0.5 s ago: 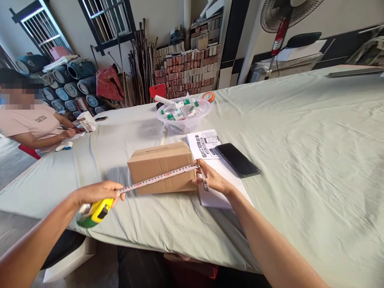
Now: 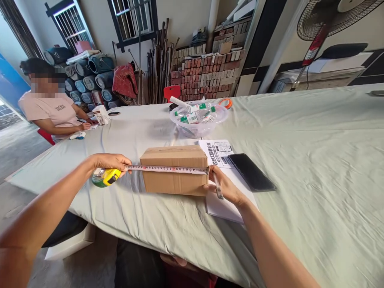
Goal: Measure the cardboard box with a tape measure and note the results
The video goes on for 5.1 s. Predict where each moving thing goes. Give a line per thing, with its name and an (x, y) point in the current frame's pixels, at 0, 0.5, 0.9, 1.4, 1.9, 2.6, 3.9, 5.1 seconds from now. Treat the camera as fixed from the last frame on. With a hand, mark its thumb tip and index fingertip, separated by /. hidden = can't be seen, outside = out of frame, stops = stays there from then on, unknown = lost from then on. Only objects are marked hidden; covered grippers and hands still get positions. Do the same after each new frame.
yellow and green tape measure: (107, 177) (139, 231) (164, 249) (156, 250) (193, 223) (195, 208) stops
brown cardboard box: (175, 170) (174, 162) (182, 149) (173, 156) (158, 156) stops
clear pen with black cap: (217, 185) (214, 179) (222, 173) (201, 183) (245, 176) (231, 179) (236, 179) (240, 183)
left hand: (130, 173)/(130, 175) (156, 207)/(158, 209) (173, 214)/(174, 216) (165, 215)/(165, 219) (201, 197)/(205, 194) (203, 188)/(205, 191) stops
right hand: (205, 184)/(207, 176) (201, 176)/(206, 174) (209, 170)/(208, 170) (190, 180)/(202, 175) (228, 162)/(218, 164) (212, 170)/(212, 181) (214, 170)/(214, 181) (217, 170)/(215, 180)

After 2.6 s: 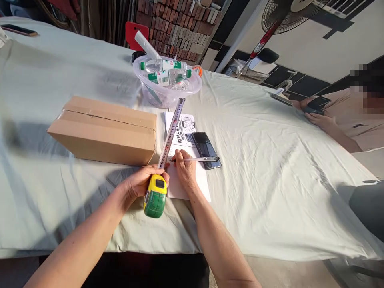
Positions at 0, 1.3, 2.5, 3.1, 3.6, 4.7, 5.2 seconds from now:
clear pen with black cap: (195, 159) (199, 159) (203, 164) (201, 167) (199, 167) (202, 167) (199, 167)
left hand: (166, 171)/(168, 175) (166, 173)/(168, 173) (166, 174)/(167, 175) (167, 173)/(174, 169) stops

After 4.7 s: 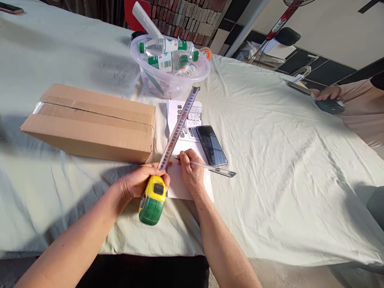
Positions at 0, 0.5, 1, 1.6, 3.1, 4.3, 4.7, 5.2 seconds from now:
yellow and green tape measure: (154, 199) (154, 199) (154, 199) (154, 199) (133, 234) (38, 216) (54, 199) (41, 226)
brown cardboard box: (91, 123) (91, 123) (91, 123) (91, 123) (91, 123) (91, 123) (110, 128) (100, 144)
clear pen with black cap: (205, 166) (202, 165) (202, 165) (206, 165) (184, 186) (162, 181) (161, 187) (161, 186)
left hand: (166, 172)/(170, 169) (167, 173)/(173, 168) (166, 173)/(171, 168) (166, 173)/(169, 169) (167, 212)/(166, 219) (29, 187)/(28, 159) (54, 170)/(58, 146) (44, 195)/(50, 173)
right hand: (182, 151)/(181, 162) (179, 152)/(181, 162) (180, 152)/(181, 162) (183, 152)/(181, 161) (176, 153)/(174, 148) (142, 180)/(170, 131) (142, 190)/(170, 132) (141, 194)/(154, 152)

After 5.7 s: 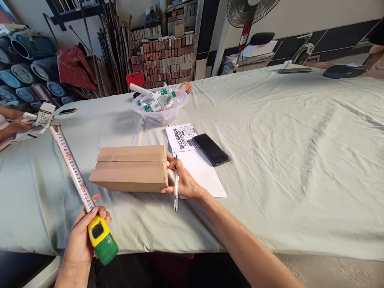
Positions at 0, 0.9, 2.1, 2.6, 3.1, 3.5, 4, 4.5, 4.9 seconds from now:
yellow and green tape measure: (103, 238) outside outside (61, 228) (66, 211) (118, 263) (139, 262) (140, 255) (174, 207)
brown cardboard box: (130, 168) (144, 166) (146, 166) (149, 173) (154, 171) (152, 162) (158, 147) (132, 160) (129, 153)
clear pen with black cap: (176, 184) (183, 181) (191, 190) (195, 181) (199, 180) (195, 173) (203, 166) (166, 184) (205, 165)
left hand: (100, 211)/(100, 197) (134, 261)/(144, 261) (129, 250)/(136, 256) (100, 202)/(100, 208) (100, 192)/(98, 199) (133, 214)/(137, 224) (146, 212)/(151, 223) (145, 210)/(150, 217) (175, 177)/(181, 176)
right hand: (162, 193)/(171, 170) (168, 187)/(178, 170) (172, 179)/(180, 165) (178, 179)/(180, 165) (180, 174)/(180, 163) (178, 166)/(184, 162) (187, 155)/(185, 159) (154, 179)/(163, 167) (187, 156)/(186, 166)

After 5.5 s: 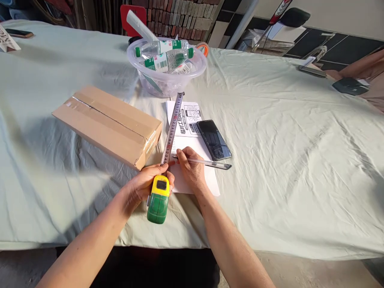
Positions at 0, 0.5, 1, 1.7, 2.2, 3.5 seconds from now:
clear pen with black cap: (202, 162) (205, 162) (202, 162) (202, 162) (204, 163) (217, 164)
right hand: (178, 150)/(184, 162) (179, 150)/(185, 163) (178, 151)/(186, 162) (179, 151)/(186, 162) (181, 150)/(188, 162) (188, 146)/(189, 156)

